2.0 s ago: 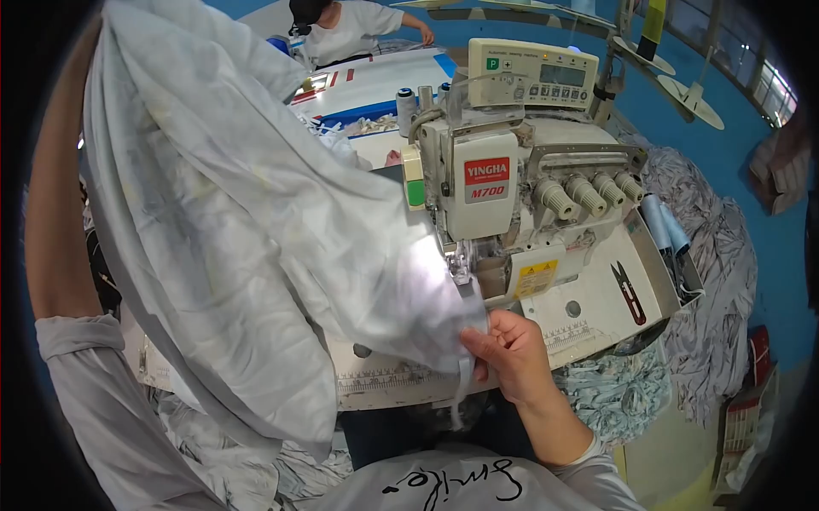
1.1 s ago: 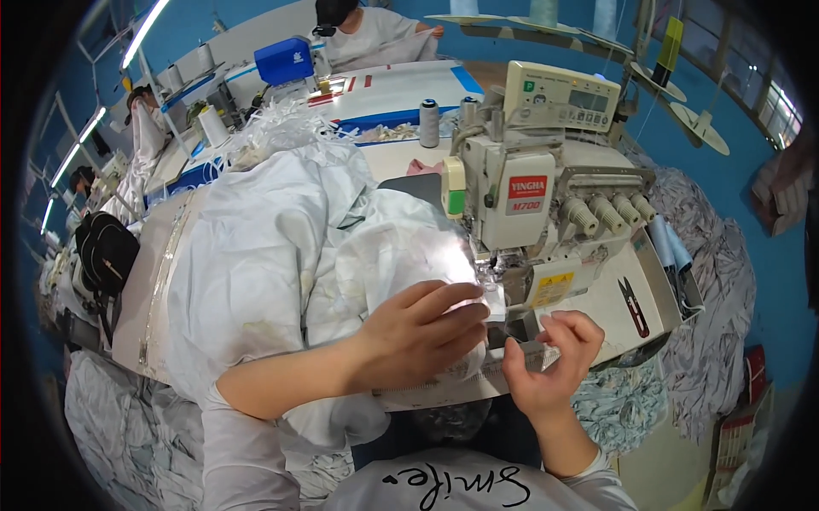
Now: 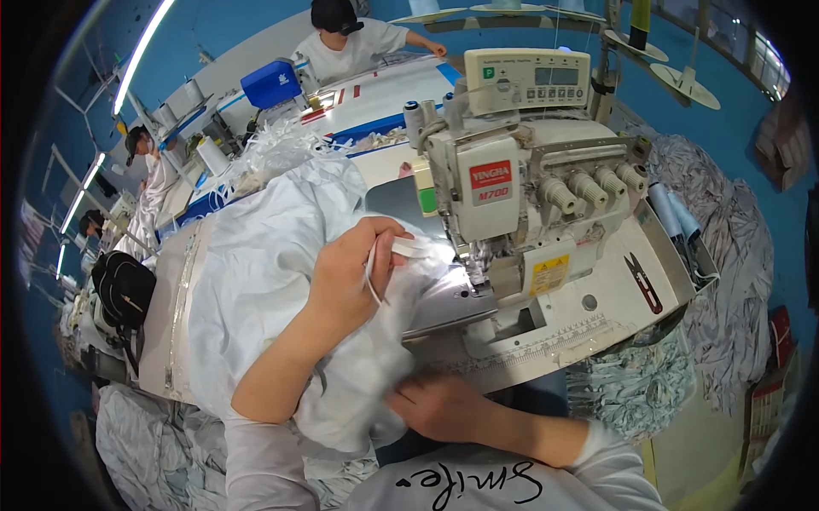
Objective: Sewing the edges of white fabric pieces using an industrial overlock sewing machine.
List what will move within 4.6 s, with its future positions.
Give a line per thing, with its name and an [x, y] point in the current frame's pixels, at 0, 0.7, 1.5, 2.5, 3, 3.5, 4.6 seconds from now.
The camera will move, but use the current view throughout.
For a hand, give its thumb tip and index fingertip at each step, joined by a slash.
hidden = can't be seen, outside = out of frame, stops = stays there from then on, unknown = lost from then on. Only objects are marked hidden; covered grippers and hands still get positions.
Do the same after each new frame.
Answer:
white and pale blue fabric sheet: [288, 287] [296, 287] [297, 290] [333, 324] [325, 347] [279, 374] [413, 498]
left hand: [390, 257]/[403, 240] [392, 335]/[433, 308] [427, 337]/[467, 300] [373, 219]/[371, 180] [392, 469]/[380, 447] [276, 450]/[266, 441] [269, 295]/[318, 279]
right hand: [406, 411]/[401, 403] [460, 408]/[469, 406] [494, 356]/[490, 359] [506, 408]/[514, 385] [379, 430]/[376, 419] [371, 87]/[323, 114] unknown

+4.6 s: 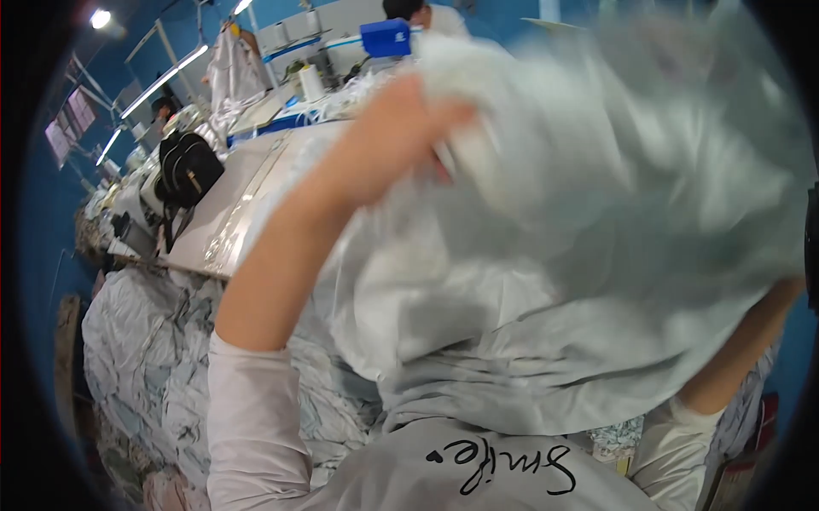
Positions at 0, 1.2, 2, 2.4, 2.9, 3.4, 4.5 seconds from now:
white and pale blue fabric sheet: [537, 243] [459, 266] [469, 239] [462, 219] [457, 189] [444, 154] [445, 227]
left hand: [467, 109]/[486, 121] [316, 296]/[317, 284] [305, 255]/[285, 249] [293, 193]/[272, 193] [254, 100]/[249, 74] outside [373, 269]/[373, 249]

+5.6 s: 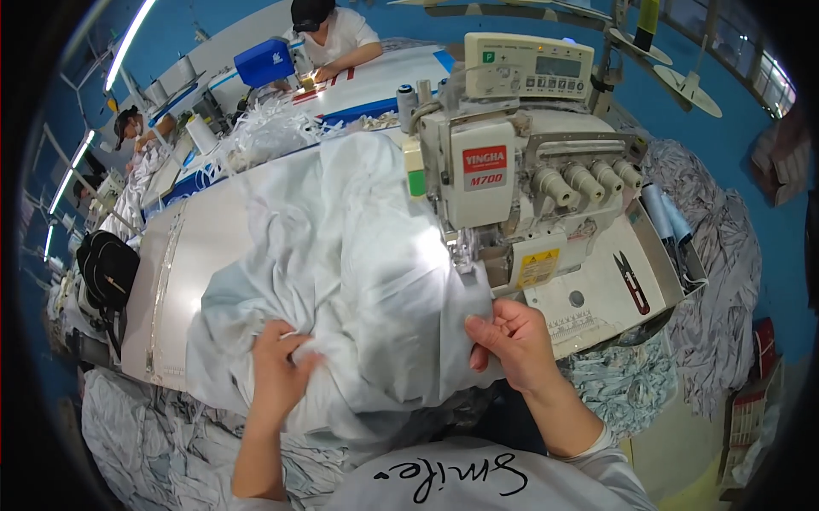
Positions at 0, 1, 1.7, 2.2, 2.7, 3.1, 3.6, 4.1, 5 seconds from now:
white and pale blue fabric sheet: [346, 287] [340, 303] [341, 294] [342, 293] [322, 273] [316, 251] [301, 224] [300, 285] [337, 282]
left hand: [308, 353]/[300, 328] [247, 308]/[241, 299] [298, 349]/[298, 331] [205, 181]/[203, 180] [195, 91]/[191, 89] [202, 31]/[199, 32] outside [176, 87]/[175, 93] [255, 186]/[248, 179]
right hand: [471, 321]/[470, 326] [474, 318]/[472, 325] [471, 321]/[473, 331] [474, 319]/[472, 326] [470, 319]/[468, 323] [468, 323]/[480, 333] [467, 324]/[484, 341] [458, 320]/[467, 339] [469, 321]/[466, 327]

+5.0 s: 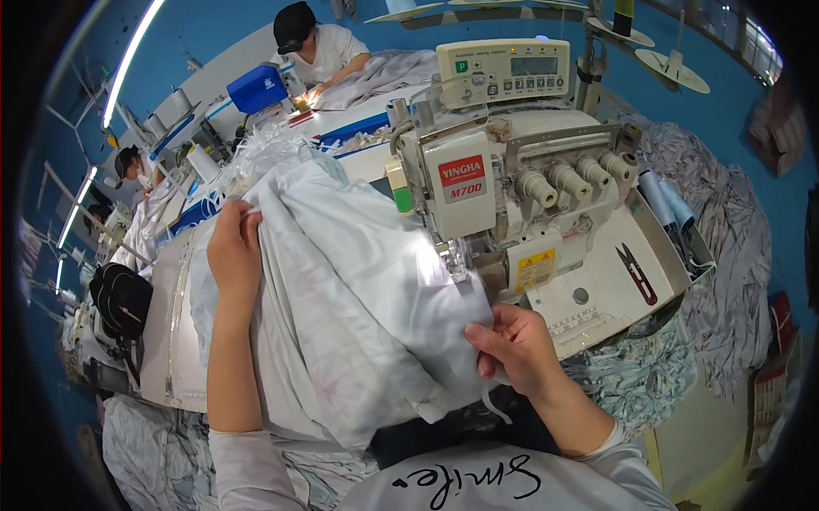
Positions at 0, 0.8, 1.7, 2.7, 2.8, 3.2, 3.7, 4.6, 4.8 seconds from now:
white and pale blue fabric sheet: [339, 300] [313, 287] [309, 275] [274, 289] [277, 289] [274, 293] [271, 298] [302, 331] [324, 313]
red and black thread snips: [636, 273] [636, 273] [636, 273] [635, 255] [649, 274] [444, 281] [447, 270] [632, 291] [632, 291]
left hand: [255, 214]/[247, 208] [455, 344]/[475, 313] [426, 340]/[451, 321] [358, 280]/[368, 258] [355, 283]/[371, 258] [354, 288]/[358, 267] [345, 291]/[356, 262] [263, 370]/[243, 355] [314, 419]/[314, 400]
right hand: [469, 329]/[468, 334] [485, 330]/[487, 343] [465, 341]/[471, 315] [641, 264]/[646, 251] [641, 267]/[643, 255] [462, 306]/[473, 282] [458, 294]/[474, 286] [389, 445]/[350, 413] [343, 404]/[312, 391]

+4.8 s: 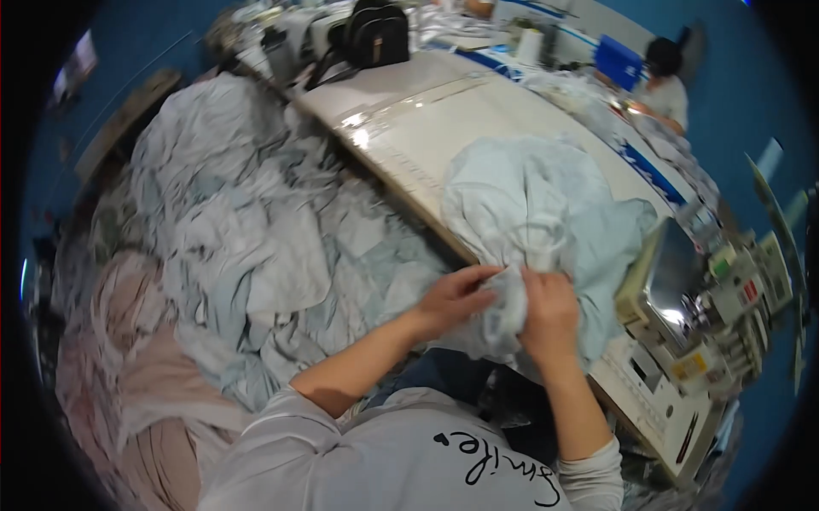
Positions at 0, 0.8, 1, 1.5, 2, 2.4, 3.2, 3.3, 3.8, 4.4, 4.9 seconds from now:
white and pale blue fabric sheet: [544, 236] [601, 364] [502, 321] [124, 100] [166, 137] stops
white and pale blue fabric sheet: [250, 262] [250, 262] [250, 262] [250, 262] [250, 262] [235, 265] [239, 252] [232, 254] [264, 254] [266, 305] [293, 335]
left hand: [481, 287]/[495, 276] [462, 341]/[472, 324] [454, 386]/[470, 359] [120, 52]/[94, 54] [223, 225]/[212, 217] [261, 281]/[255, 272] [206, 236]/[205, 240] [206, 235]/[204, 244] [419, 302]/[382, 310] [382, 425]/[363, 421] [261, 298]/[257, 282]
right hand: [527, 304]/[529, 273] [535, 399]/[548, 375] [476, 390]/[480, 365] [524, 323]/[523, 313] [476, 381]/[471, 372] [495, 387]/[493, 379] [477, 295]/[472, 268] [476, 295]/[471, 268] [407, 322]/[409, 259] [302, 322]/[299, 315] [420, 470]/[419, 459]

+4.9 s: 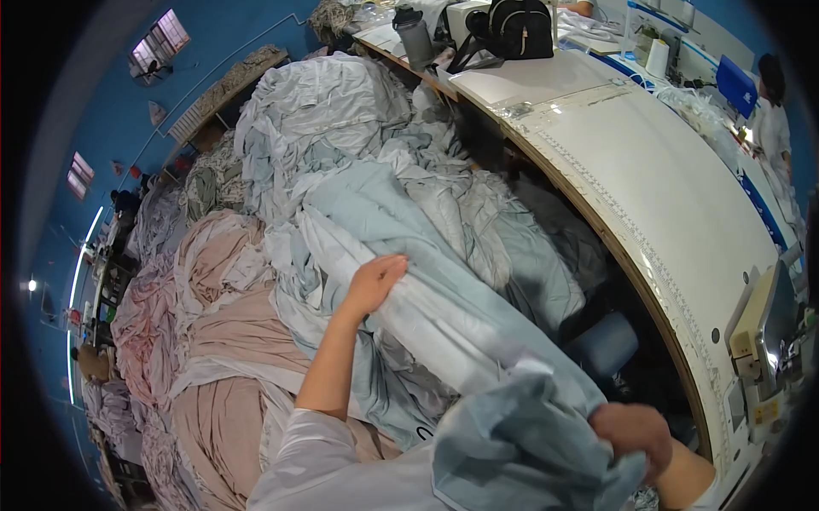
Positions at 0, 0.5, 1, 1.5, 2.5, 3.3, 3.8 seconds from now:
white and pale blue fabric sheet: [442, 319] [406, 330] [407, 296] [425, 309] [434, 340] [527, 318] [622, 354]
left hand: [409, 275]/[404, 258] [366, 259]/[358, 259] [504, 376]/[520, 357] [512, 417]/[532, 403] outside [548, 271]/[551, 250] [561, 210]/[572, 191]
right hand: [596, 472]/[590, 462] [535, 484]/[525, 466] [467, 280]/[457, 235] [631, 392]/[635, 383] [685, 454]/[658, 451] [716, 343]/[700, 310] [761, 279]/[762, 243]

